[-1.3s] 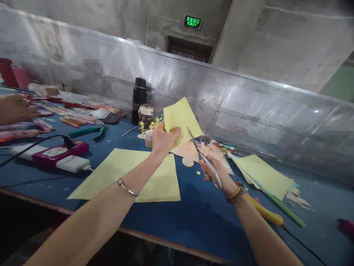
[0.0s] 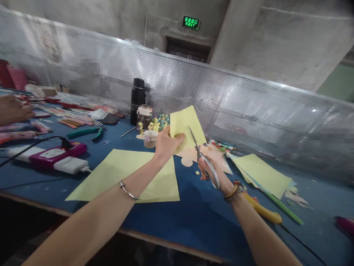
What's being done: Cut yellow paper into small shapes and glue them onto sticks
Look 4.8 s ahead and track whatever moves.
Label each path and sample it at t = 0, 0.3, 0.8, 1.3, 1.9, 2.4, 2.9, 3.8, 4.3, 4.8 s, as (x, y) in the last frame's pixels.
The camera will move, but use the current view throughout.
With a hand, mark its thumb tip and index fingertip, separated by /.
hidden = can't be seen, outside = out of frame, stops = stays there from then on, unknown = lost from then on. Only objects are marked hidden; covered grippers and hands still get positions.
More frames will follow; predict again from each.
small yellow paper sheet: (186, 129) (187, 130) (187, 130) (190, 133) (191, 135) (191, 135) (195, 140) stops
left hand: (183, 136)/(181, 130) (183, 136)/(181, 131) (183, 136)/(181, 131) (187, 140)/(186, 135) (188, 141)/(188, 136) (189, 141)/(188, 136) (192, 146)/(192, 142) (193, 147)/(192, 142) stops

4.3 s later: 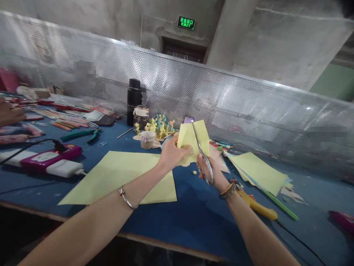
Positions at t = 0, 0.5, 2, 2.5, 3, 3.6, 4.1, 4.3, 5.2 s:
metal scissors: (201, 151) (201, 150) (224, 141) (199, 151) (193, 153) (210, 146) (222, 143) stops
small yellow paper sheet: (192, 140) (192, 141) (198, 148) (170, 117) (175, 117) (185, 130) (198, 154) (196, 156) (196, 159)
left hand: (190, 148)/(189, 143) (191, 148)/(190, 143) (195, 155)/(193, 155) (173, 130)/(171, 128) (177, 131)/(175, 130) (178, 140)/(177, 135) (203, 159)/(206, 163) (202, 150)/(205, 161) (202, 165)/(200, 168)
right hand: (197, 156)/(199, 167) (197, 155)/(198, 166) (208, 150)/(214, 151) (200, 155)/(197, 161) (193, 161)/(192, 167) (201, 153)/(203, 157) (205, 152)/(211, 153) stops

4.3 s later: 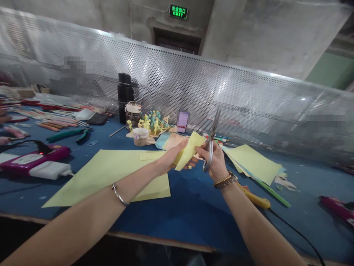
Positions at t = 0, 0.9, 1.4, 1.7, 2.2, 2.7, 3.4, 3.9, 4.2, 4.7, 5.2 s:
metal scissors: (212, 138) (213, 138) (220, 137) (227, 136) (218, 137) (217, 137) (221, 137) (214, 138) (210, 141) stops
small yellow paper sheet: (189, 151) (189, 154) (194, 149) (196, 146) (193, 151) (187, 155) (194, 147) (190, 148) (189, 148) (190, 150) (192, 151)
left hand: (194, 145)/(198, 156) (195, 160)/(193, 163) (195, 167)/(192, 163) (195, 165)/(192, 164) (197, 160)/(194, 162) (195, 158)/(192, 163) (194, 164)/(191, 164) (186, 141)/(196, 156) (186, 140)/(194, 156) (189, 150)/(188, 149) (186, 160)/(188, 154)
right hand: (196, 147)/(204, 147) (197, 147)/(207, 146) (202, 144)/(212, 144) (208, 142)/(216, 144) (200, 146)/(209, 145) (199, 146)/(207, 146) (204, 144)/(211, 144) (198, 148)/(206, 147) (196, 149)/(202, 146) (196, 148)/(203, 149) (195, 150)/(202, 149)

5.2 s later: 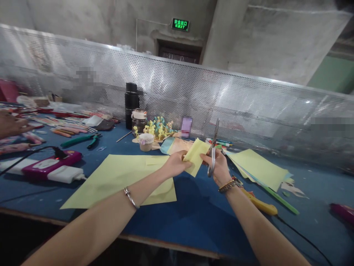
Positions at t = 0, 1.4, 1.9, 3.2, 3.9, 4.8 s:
metal scissors: (213, 147) (198, 155) (190, 158) (191, 158) stops
small yellow paper sheet: (196, 156) (168, 126) (163, 126) (171, 125) (173, 126) (175, 125)
left hand: (190, 164)/(192, 158) (175, 138)/(174, 137) (174, 135)/(172, 134) (180, 140)/(179, 137) (181, 141)/(180, 139) (178, 136)/(177, 134)
right hand: (200, 155)/(207, 154) (192, 158)/(196, 164) (185, 165)/(192, 169) (188, 161)/(193, 171) stops

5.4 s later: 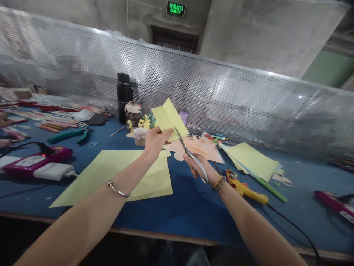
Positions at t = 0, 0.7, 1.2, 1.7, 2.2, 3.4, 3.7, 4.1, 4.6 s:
small yellow paper sheet: (169, 120) (173, 122) (173, 122) (174, 122) (172, 123) (176, 127) stops

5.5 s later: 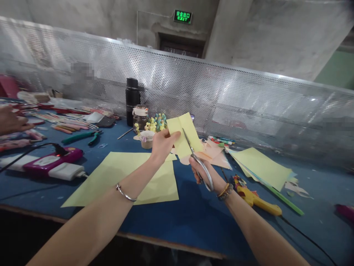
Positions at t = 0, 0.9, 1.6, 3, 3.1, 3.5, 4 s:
small yellow paper sheet: (185, 136) (186, 138) (186, 138) (189, 144) stops

